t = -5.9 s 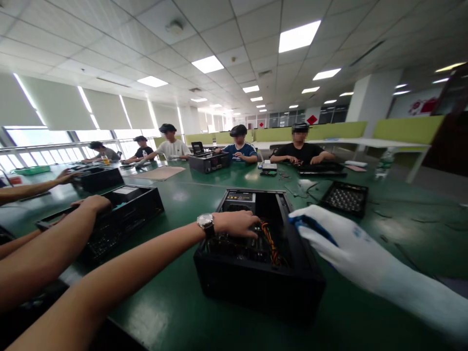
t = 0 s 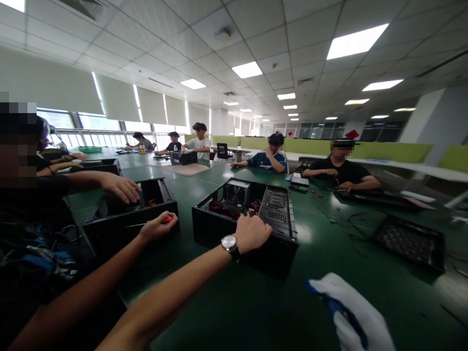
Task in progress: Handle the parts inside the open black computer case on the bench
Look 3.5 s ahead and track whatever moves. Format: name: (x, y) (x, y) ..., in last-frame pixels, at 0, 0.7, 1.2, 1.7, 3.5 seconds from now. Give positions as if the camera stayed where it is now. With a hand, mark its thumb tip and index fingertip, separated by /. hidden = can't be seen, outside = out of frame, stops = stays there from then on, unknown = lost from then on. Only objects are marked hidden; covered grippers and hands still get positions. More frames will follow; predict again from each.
large black computer case with drive bays and red card: (247, 219) (309, 313) (280, 283) (277, 278) (211, 214)
left hand: (269, 224)/(258, 229) (282, 260)/(277, 244) (253, 259)/(263, 240) (240, 241)/(247, 225) (201, 230)/(213, 223)

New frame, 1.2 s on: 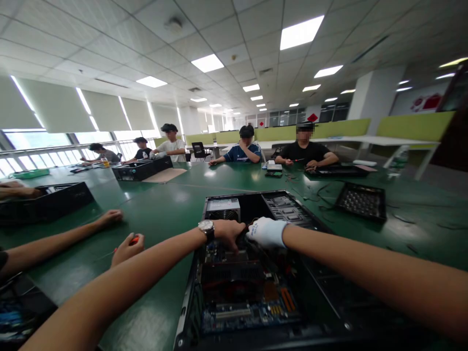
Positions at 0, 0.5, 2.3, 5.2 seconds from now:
large black computer case with drive bays and red card: (260, 273) (256, 267) (167, 221) (88, 209)
left hand: (236, 255)/(244, 233) (220, 241)/(226, 223) (175, 241)/(188, 230) (252, 253)/(252, 249)
right hand: (258, 245)/(253, 242) (245, 256)/(234, 250) unknown

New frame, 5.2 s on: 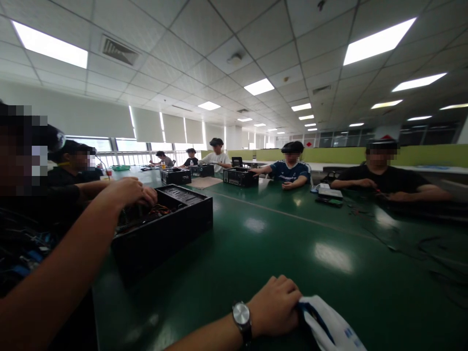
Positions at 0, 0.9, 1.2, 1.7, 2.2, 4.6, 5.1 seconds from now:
black computer case with yellow-labelled power supply: (240, 177) (240, 177) (240, 177) (240, 177) (240, 177) hidden outside
left hand: (302, 313)/(302, 305) (303, 313)/(302, 306) (302, 313)/(302, 307) (303, 313)/(303, 306) (303, 313)/(302, 306) outside outside
right hand: (305, 314)/(303, 299) (305, 312)/(305, 297) (310, 316)/(304, 308) stops

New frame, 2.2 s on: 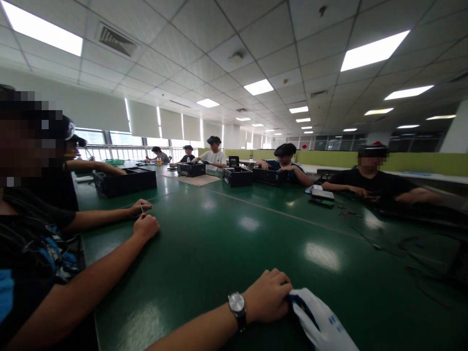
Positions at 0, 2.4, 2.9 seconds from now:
black computer case with yellow-labelled power supply: (271, 176) hidden outside
left hand: (293, 304)/(292, 298) outside outside/(315, 346)

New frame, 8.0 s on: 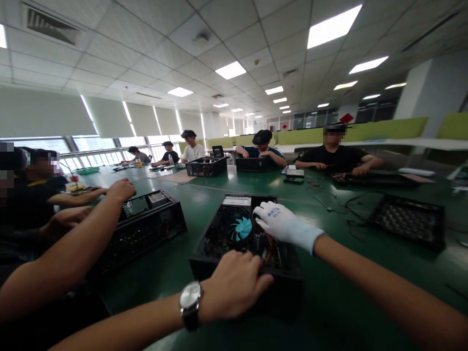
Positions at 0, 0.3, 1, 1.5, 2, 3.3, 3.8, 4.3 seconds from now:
black computer case with orange wires and black fan: hidden hidden (247, 172) (247, 172) (247, 172) (254, 189) (276, 247) (266, 250)
black computer case with turquoise fan: (247, 249) (254, 294) (251, 311) (246, 305) (217, 258) (137, 221) stops
left hand: (272, 272)/(256, 272) (265, 295)/(260, 266) (228, 295)/(250, 246) (262, 307)/(272, 264) (223, 303)/(250, 279) (269, 192)/(266, 188) (309, 248)/(301, 244) (261, 252)/(276, 228)
right hand: (258, 218)/(256, 213) (275, 262)/(271, 254) unknown

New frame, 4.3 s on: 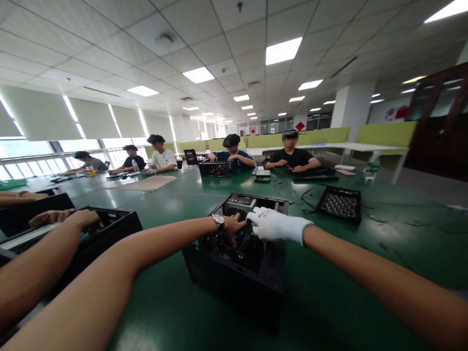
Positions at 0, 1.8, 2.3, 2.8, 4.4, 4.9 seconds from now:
black computer case with orange wires and black fan: (238, 249) (245, 241) (205, 244) (148, 220) (103, 232) (103, 232)
large black computer case with drive bays and red card: (218, 168) (218, 168) (218, 168) (218, 168) (224, 197) (218, 212)
left hand: (234, 253)/(247, 227) (233, 238)/(242, 224) (199, 239)/(207, 237) (129, 230)/(124, 219) (204, 192)/(203, 190) (228, 211)/(219, 213)

